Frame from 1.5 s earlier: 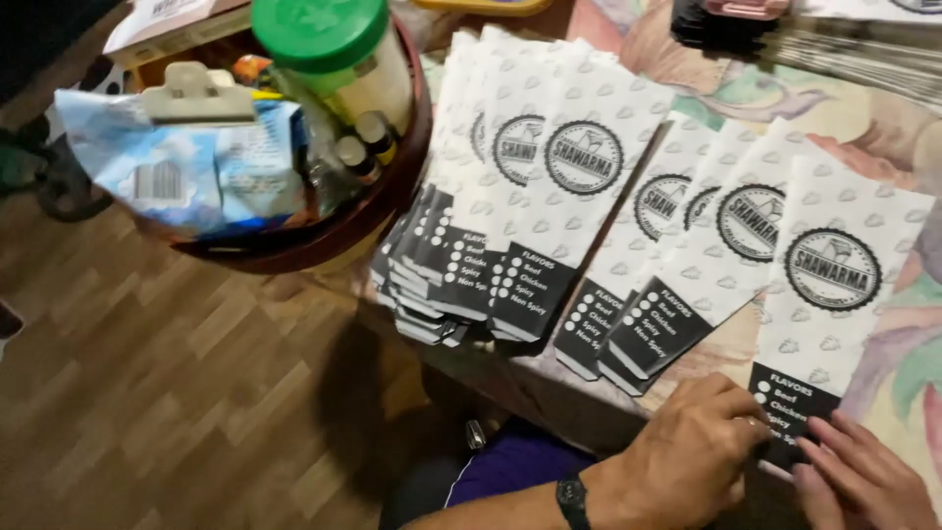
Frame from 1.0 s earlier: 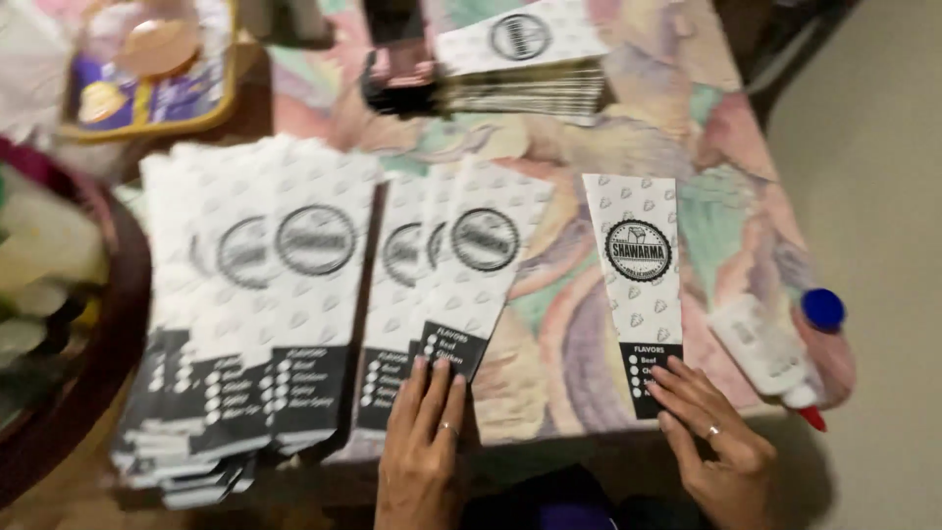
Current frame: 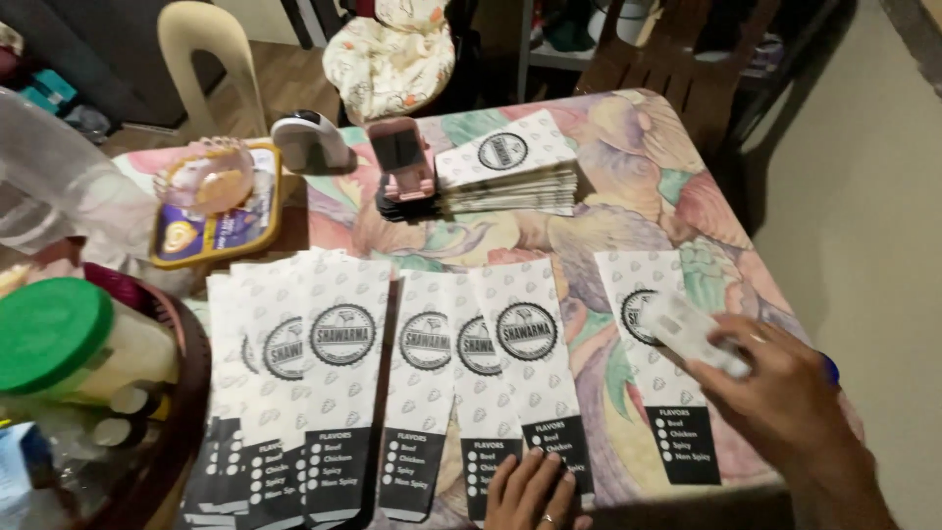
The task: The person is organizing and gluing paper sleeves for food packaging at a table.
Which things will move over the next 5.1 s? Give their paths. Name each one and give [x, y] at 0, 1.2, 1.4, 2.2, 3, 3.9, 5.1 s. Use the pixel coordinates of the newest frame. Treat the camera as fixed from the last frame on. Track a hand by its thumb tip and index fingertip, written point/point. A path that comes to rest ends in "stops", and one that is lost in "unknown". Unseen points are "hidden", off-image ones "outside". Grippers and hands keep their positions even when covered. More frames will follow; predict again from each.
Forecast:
white glue bottle with red tip: [689, 333] [513, 242] stops
blue bottle cap: [830, 370] [776, 331] [666, 246] [599, 205] stops
shawarma paper sleeve: [659, 356] [659, 356] [659, 356] [661, 349] [769, 324] [769, 324] [788, 330]
shawarma paper sleeve: [534, 371] [541, 375] [542, 376] [589, 352] [642, 344] [643, 355] [707, 343]
right hand: [690, 374]/[706, 340] [751, 345]/[756, 303] [653, 261]/[657, 232] [685, 471]/[686, 438] [756, 474]/[753, 454] [694, 480]/[701, 474] [832, 447]/[833, 422]

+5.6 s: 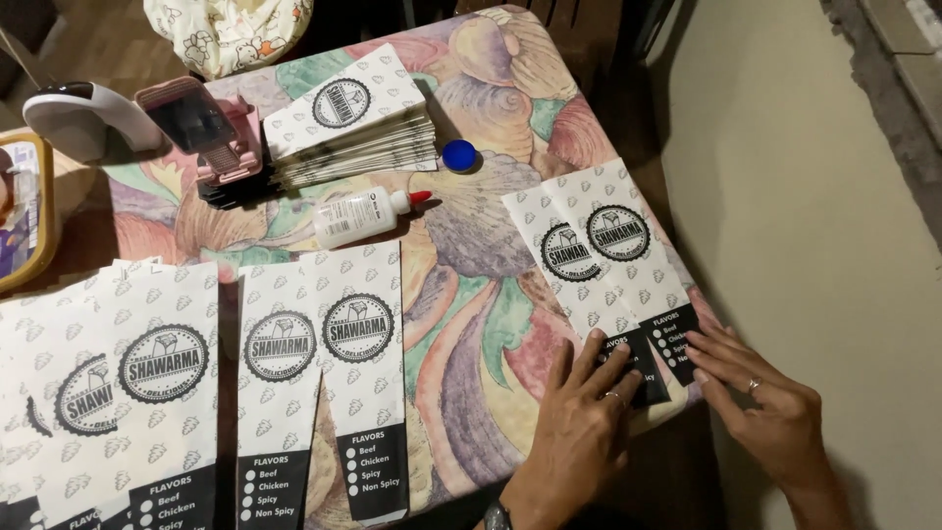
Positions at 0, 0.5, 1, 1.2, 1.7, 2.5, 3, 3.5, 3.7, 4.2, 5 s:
shawarma paper sleeve: [362, 371] [362, 371] [362, 371] [362, 371] [362, 371] [473, 325] [472, 334] [471, 332] [472, 333] [533, 304] [530, 306]
shawarma paper sleeve: [278, 389] [278, 389] [278, 389] [278, 389] [278, 389] [278, 389] [278, 389] [278, 389] [278, 389] [278, 389] [321, 379]
left hand: [623, 434]/[639, 372] [631, 463]/[643, 372] [623, 410]/[634, 375] [618, 411]/[636, 375] [641, 414]/[647, 381] [507, 400]/[496, 375] [516, 474]/[508, 458] [507, 459]/[503, 441] [505, 463]/[507, 425] [567, 443]/[566, 391] [336, 476]/[330, 417]
right hand: [697, 372]/[685, 349] [701, 369]/[693, 351] [666, 382]/[665, 364] [683, 381]/[675, 361] [690, 381]/[684, 365] [611, 410]/[605, 390] [536, 472]/[529, 451] [534, 447]/[535, 445] [549, 442]/[538, 444] [627, 410]/[624, 385] [567, 429]/[562, 403]

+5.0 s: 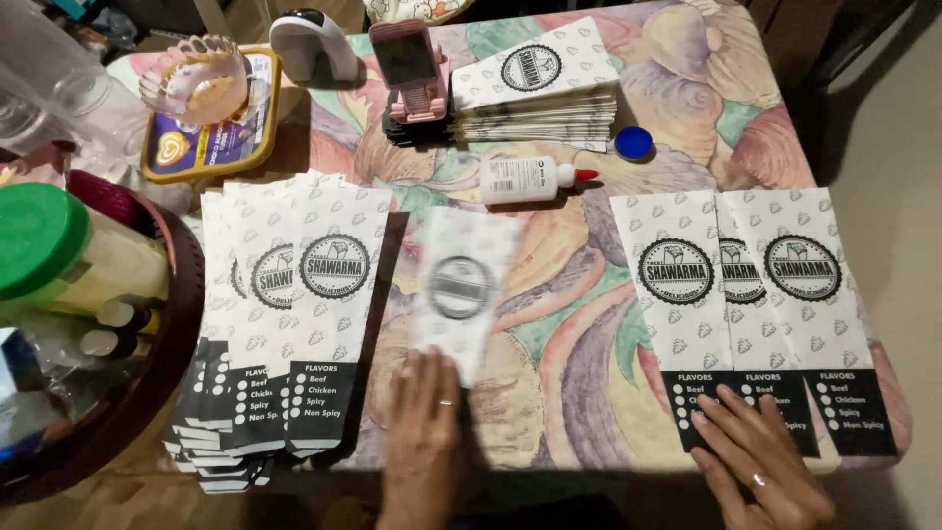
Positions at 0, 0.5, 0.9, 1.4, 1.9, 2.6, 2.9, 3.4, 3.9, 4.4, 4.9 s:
shawarma paper sleeve: [452, 324] [618, 319] [623, 325] stops
shawarma paper sleeve: [328, 308] [328, 308] [328, 308] [328, 308] [328, 308] [345, 310] [360, 309] [518, 320] [556, 327] stops
left hand: [441, 415]/[453, 361] [643, 384]/[631, 354] [638, 476]/[636, 464] [642, 466]/[636, 455] [635, 450]/[635, 439] [446, 388]/[397, 339] [433, 365]/[410, 325] [551, 392]/[536, 347] [570, 456]/[562, 443] [570, 465]/[571, 451] [544, 458]/[570, 435]
right hand: [693, 449]/[699, 421] [690, 441]/[689, 413] [648, 484]/[653, 461] [656, 474]/[657, 449] [666, 457]/[662, 454] [666, 458]/[644, 426] [677, 455]/[645, 431] [679, 452]/[642, 426] [626, 479]/[613, 449] [594, 472]/[595, 453] [603, 459]/[598, 445]

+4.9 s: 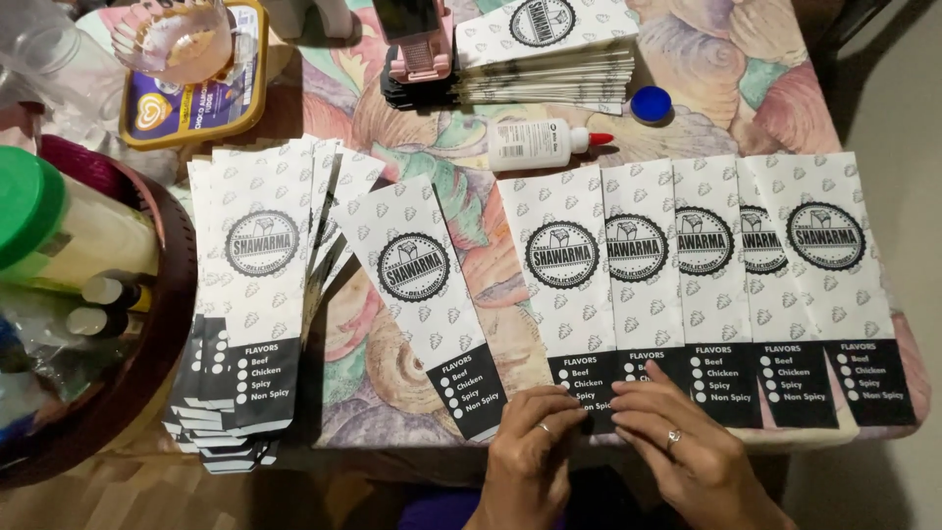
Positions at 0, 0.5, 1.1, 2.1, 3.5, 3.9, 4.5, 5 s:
shawarma paper sleeve: [431, 308] [475, 289] [513, 296] [506, 305] stops
shawarma paper sleeve: hidden hidden hidden hidden [433, 308] [405, 313] [591, 134] [443, 278]
left hand: [557, 436]/[584, 412] [516, 417]/[527, 370] [530, 436]/[522, 412] [486, 432]/[509, 411] [432, 408]/[438, 358] [406, 409]/[396, 366] [432, 393]/[413, 358] [408, 390]/[390, 355]
right hand: [617, 435]/[612, 421] [623, 436]/[601, 412] [595, 439]/[584, 417] [553, 434]/[547, 429] [503, 449]/[485, 421] [480, 411]/[473, 395] [619, 343]/[585, 292] [486, 427]/[468, 403]

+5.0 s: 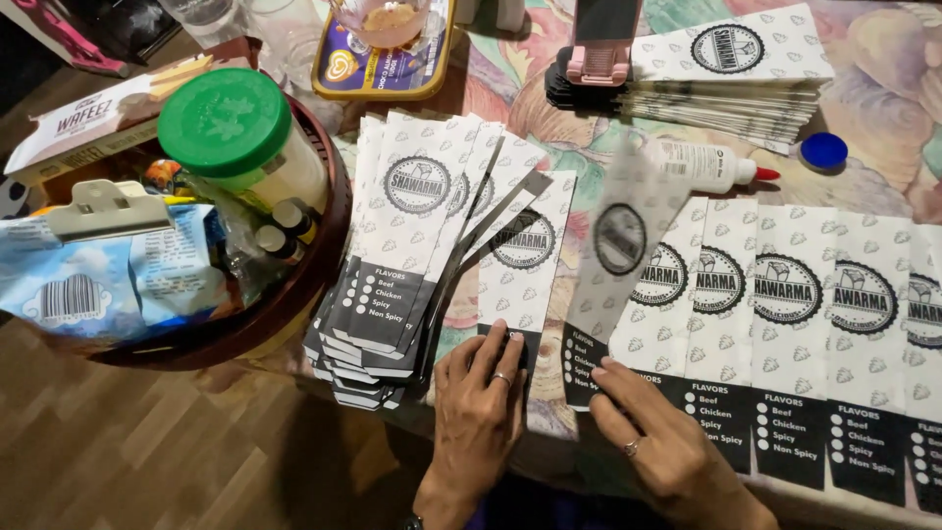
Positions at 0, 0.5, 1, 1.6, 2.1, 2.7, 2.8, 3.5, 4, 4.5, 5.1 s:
shawarma paper sleeve: [611, 272] [570, 299] [586, 301] [592, 303] [590, 303] [595, 300] [605, 299] stops
shawarma paper sleeve: [515, 283] [515, 281] [515, 281] [515, 281] [515, 281] [524, 282] [524, 286] [527, 291] [529, 293] [534, 287] [547, 289]
shawarma paper sleeve: [406, 228] [406, 228] [406, 228] [406, 228] [406, 228] [406, 228] [406, 228] [406, 228] [406, 228] [415, 224] [434, 240]
left hand: [521, 373]/[516, 335] [578, 407]/[572, 375] [587, 412]/[583, 379] [571, 438]/[574, 424] [549, 429]/[573, 410] [525, 427]/[521, 405] [512, 434]/[521, 408] [514, 424]/[517, 406] [498, 410]/[515, 399] [432, 325]/[393, 285] [431, 333]/[413, 317]
right hand: [610, 426]/[595, 399] [624, 427]/[627, 402] [627, 444]/[637, 416] [594, 451]/[598, 436] [598, 431]/[603, 430] [603, 428]/[601, 419] [602, 427]/[599, 417] [537, 432]/[540, 418] [547, 416]/[545, 412] [552, 410]/[548, 404] [554, 409]/[549, 402]

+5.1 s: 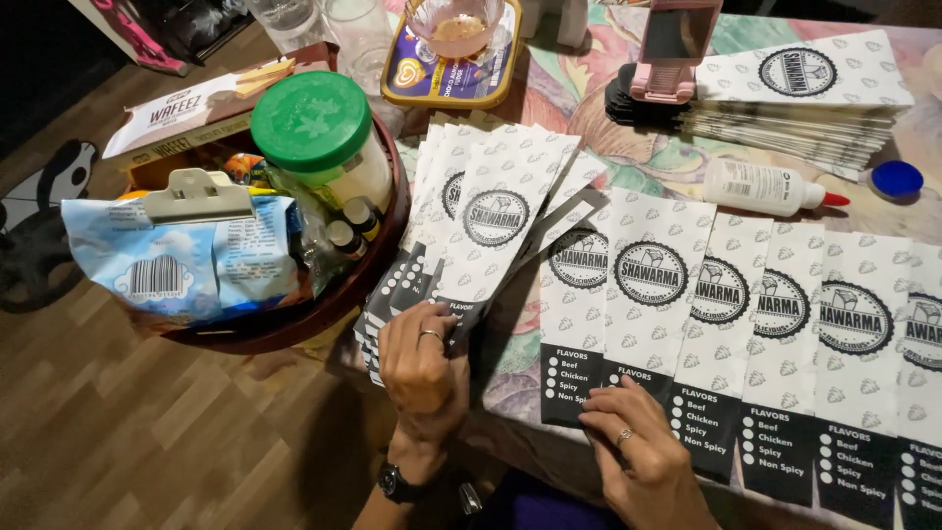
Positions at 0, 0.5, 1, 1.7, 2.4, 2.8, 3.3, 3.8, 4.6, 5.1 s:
white glue bottle with red tip: [764, 187] [764, 187] [764, 187] [764, 187] [764, 187] [764, 187] [764, 187] [880, 157] outside outside
shawarma paper sleeve: [481, 250] [534, 278] [534, 277] [533, 278] [538, 281] [538, 281] [547, 271] stops
left hand: [472, 341]/[454, 324] [525, 356]/[519, 354] [513, 404]/[522, 363] [494, 416]/[498, 390] [499, 396]/[495, 393] [483, 395]/[498, 384] [505, 419]/[524, 399] [738, 443]/[751, 421] outside outside
right hand: [587, 427]/[583, 419] [587, 428]/[582, 420] [589, 438]/[580, 417] [516, 423]/[519, 406] [520, 409]/[527, 408] [528, 402]/[525, 398] [726, 261]/[730, 239] [849, 205]/[904, 162] outside outside

